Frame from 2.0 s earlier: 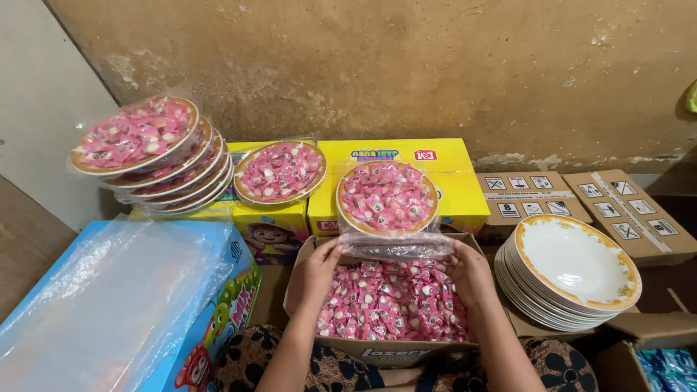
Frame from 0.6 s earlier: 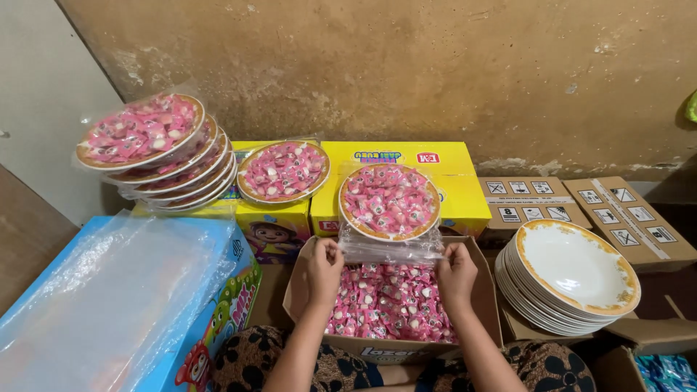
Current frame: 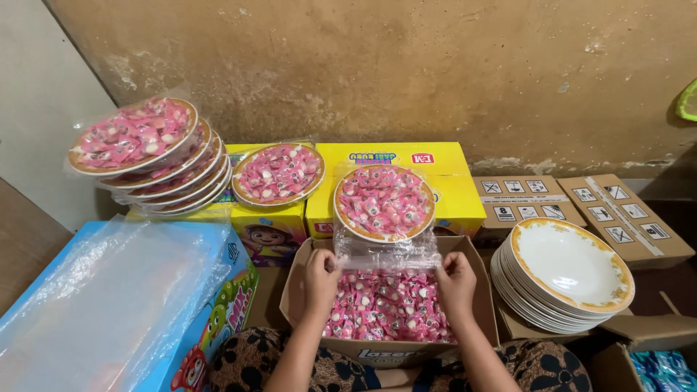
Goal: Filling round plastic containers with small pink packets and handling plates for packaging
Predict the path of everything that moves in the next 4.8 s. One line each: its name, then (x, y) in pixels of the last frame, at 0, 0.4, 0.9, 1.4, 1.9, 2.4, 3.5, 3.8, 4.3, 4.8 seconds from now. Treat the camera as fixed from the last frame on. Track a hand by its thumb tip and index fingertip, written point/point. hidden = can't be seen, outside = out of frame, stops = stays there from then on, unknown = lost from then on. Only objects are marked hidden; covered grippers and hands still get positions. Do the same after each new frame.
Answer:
clear plastic bag: (386, 232) (386, 236) (388, 238) (388, 243) (390, 247) (390, 249) (387, 247) (385, 224) (386, 209) (386, 216)
left hand: (336, 269)/(334, 267) (333, 272)/(332, 269) (335, 277)/(335, 268) (338, 295)/(338, 268) (337, 296)/(336, 282) (336, 311)/(336, 285) (338, 222)/(343, 229) (344, 217)/(354, 231) (353, 223)/(353, 229) (353, 226)/(364, 231)
right hand: (436, 266)/(442, 268) (440, 272)/(441, 266) (446, 276)/(446, 272) (448, 290)/(445, 281) (452, 293)/(454, 290) (451, 306)/(438, 289) (430, 219)/(430, 237) (412, 217)/(407, 233) (416, 219)/(417, 221) (409, 245)/(414, 236)

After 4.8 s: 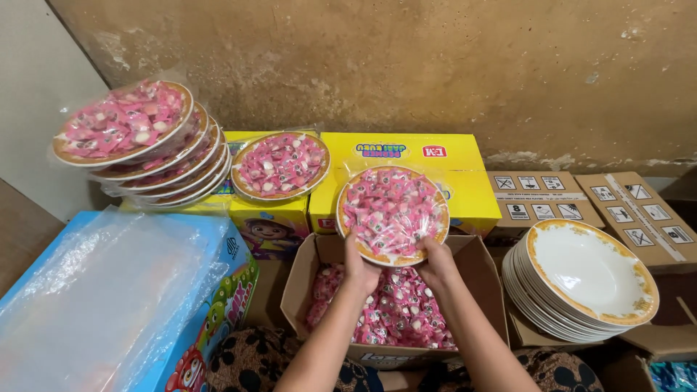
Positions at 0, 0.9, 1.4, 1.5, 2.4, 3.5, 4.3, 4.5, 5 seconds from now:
gold-rimmed plate filled with pink candies: (392, 215) (379, 216) (275, 145) (275, 148) (278, 148) (273, 163) stops
clear plastic bag: (392, 215) (378, 213) (272, 141) (272, 144) (277, 145) (273, 163) stops
white gold-rimmed plate: (592, 271) (592, 271) (592, 271) (592, 271) (592, 271) (382, 210) (393, 187) (382, 189) (389, 192)
left hand: (356, 225)/(368, 229) (322, 214)/(346, 210) (232, 159)/(241, 153) (234, 159)/(240, 153) (279, 179)/(257, 161) (352, 206)/(330, 194) (355, 187)/(337, 168) (347, 190)/(330, 171) (350, 194)/(336, 173)
right hand: (415, 245)/(420, 234) (422, 224)/(409, 217) (321, 149)/(327, 141) (319, 153)/(326, 145) (302, 166)/(309, 147) (415, 212)/(435, 194) (438, 190)/(448, 167) (427, 194)/(438, 173) (429, 200)/(442, 177)

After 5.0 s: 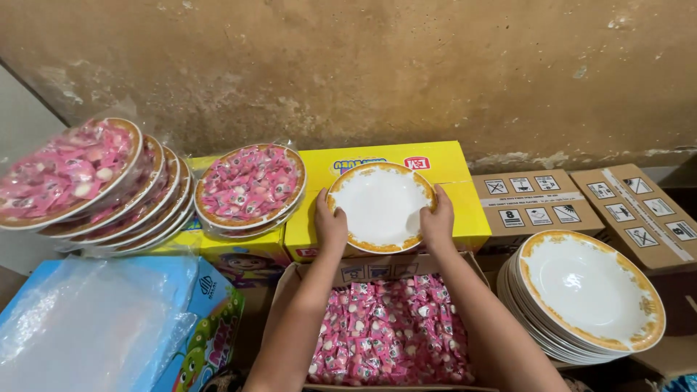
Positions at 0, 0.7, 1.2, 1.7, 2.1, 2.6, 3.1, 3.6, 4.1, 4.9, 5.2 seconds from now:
white gold-rimmed plate: (381, 207) (649, 264) (649, 264) (649, 264) (649, 264) (649, 264) (378, 219) (393, 256) (420, 349) (403, 284) (401, 244)
clear plastic bag: (93, 327) (262, 249) (296, 253) (404, 267) (396, 216) (377, 198) (375, 194) (366, 197) (372, 196) (375, 207) (386, 218)
left hand: (339, 211)/(323, 189) (373, 234)/(343, 205) (399, 281)/(410, 259) (436, 362)/(436, 354) (408, 300)/(348, 261) (359, 252)/(322, 226) (341, 249)/(338, 237) (332, 236)/(331, 241) (352, 252)/(353, 246) (352, 273)/(332, 255) (382, 293)/(377, 277)
right hand: (425, 212)/(437, 186) (399, 223)/(391, 216) (388, 208)/(401, 200) (470, 201)/(467, 183) (469, 225)/(488, 215) (435, 240)/(432, 223) (406, 249)/(410, 226) (431, 260)/(455, 241) (474, 297)/(467, 266) (459, 262)/(461, 243) (444, 250)/(455, 245)

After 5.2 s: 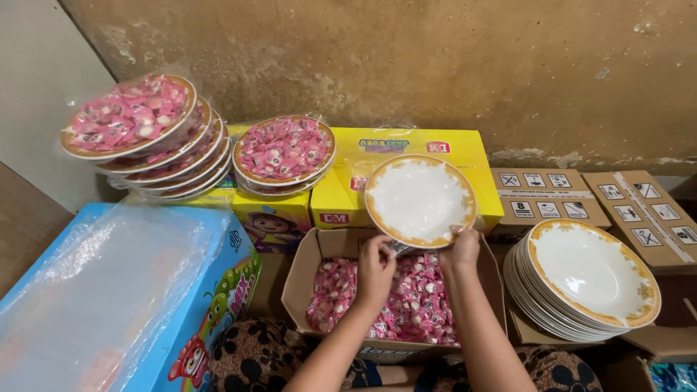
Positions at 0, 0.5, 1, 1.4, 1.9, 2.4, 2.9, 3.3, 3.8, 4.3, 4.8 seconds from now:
white gold-rimmed plate: (420, 200) (410, 186) stops
left hand: (393, 257)/(390, 240) (385, 227)/(380, 222) (367, 224)/(376, 222) (369, 215)/(363, 203) (384, 227)/(360, 206) (372, 234)/(365, 216) (393, 229)/(400, 226) (367, 220)/(371, 213) (347, 206)/(350, 203) (387, 244)/(369, 217) (374, 226)/(381, 224)
right hand: (453, 225)/(463, 223) (445, 228)/(445, 230) (441, 234)/(440, 234) (461, 222)/(467, 223) (466, 238)/(478, 219) (457, 243)/(462, 227) (442, 235)/(439, 233) (461, 227)/(461, 219) (469, 206)/(465, 205) (450, 229)/(463, 216) (444, 232)/(444, 224)

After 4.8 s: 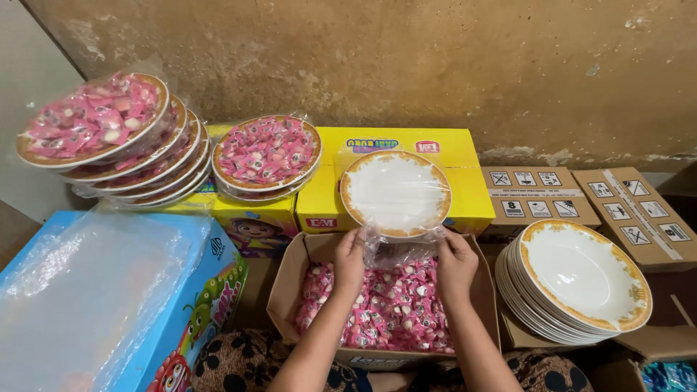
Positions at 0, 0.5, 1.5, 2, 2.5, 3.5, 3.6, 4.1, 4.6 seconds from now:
clear plastic bag: (396, 199) (393, 200) (396, 196) (396, 207) (403, 186) (395, 189) stops
left hand: (363, 231)/(370, 228) (339, 213)/(337, 215) (346, 224)/(351, 218) (334, 214)/(333, 215) (388, 217)/(392, 196) (376, 325)/(381, 324) (374, 305)/(380, 297) (366, 278)/(364, 262) (374, 293)/(370, 277)
right hand: (435, 236)/(435, 228) (451, 223)/(458, 216) (445, 222)/(449, 208) (457, 223)/(465, 220) (420, 229)/(413, 218) (397, 325)/(388, 327) (398, 313)/(398, 299) (414, 276)/(411, 259) (416, 278)/(412, 260)

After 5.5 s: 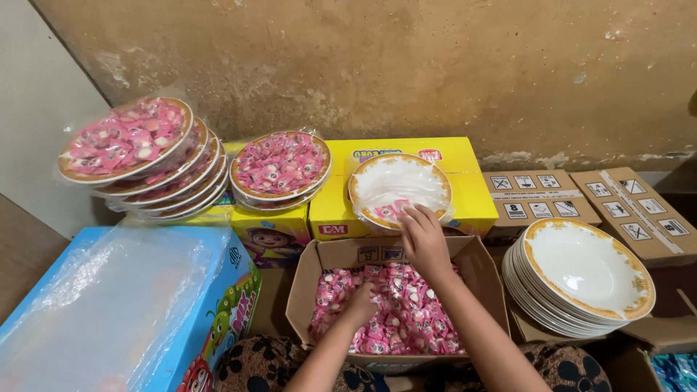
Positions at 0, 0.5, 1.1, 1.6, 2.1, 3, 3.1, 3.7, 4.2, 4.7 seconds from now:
handful of pink candy packets: hidden (371, 294) (376, 279) (391, 207) stops
handful of pink candy packets: hidden hidden hidden hidden hidden (410, 288) (410, 288) (405, 279) (410, 215) (401, 217)
left hand: (374, 306)/(379, 291) (374, 305)/(379, 293) (377, 287)/(383, 274) (399, 222)/(412, 204) (416, 228)/(404, 207) (372, 298)/(379, 294) (367, 294)/(373, 285) (368, 285)/(360, 274) (369, 296)/(377, 288) (369, 298)/(371, 280)
right hand: (403, 227)/(399, 218) (411, 339)/(390, 305) (401, 306)/(394, 299) (409, 300)/(398, 299) (412, 302)/(394, 286) (426, 296)/(409, 286) (424, 294)/(409, 283) (408, 282)/(401, 274) (411, 220)/(404, 213) (406, 277)/(404, 277)

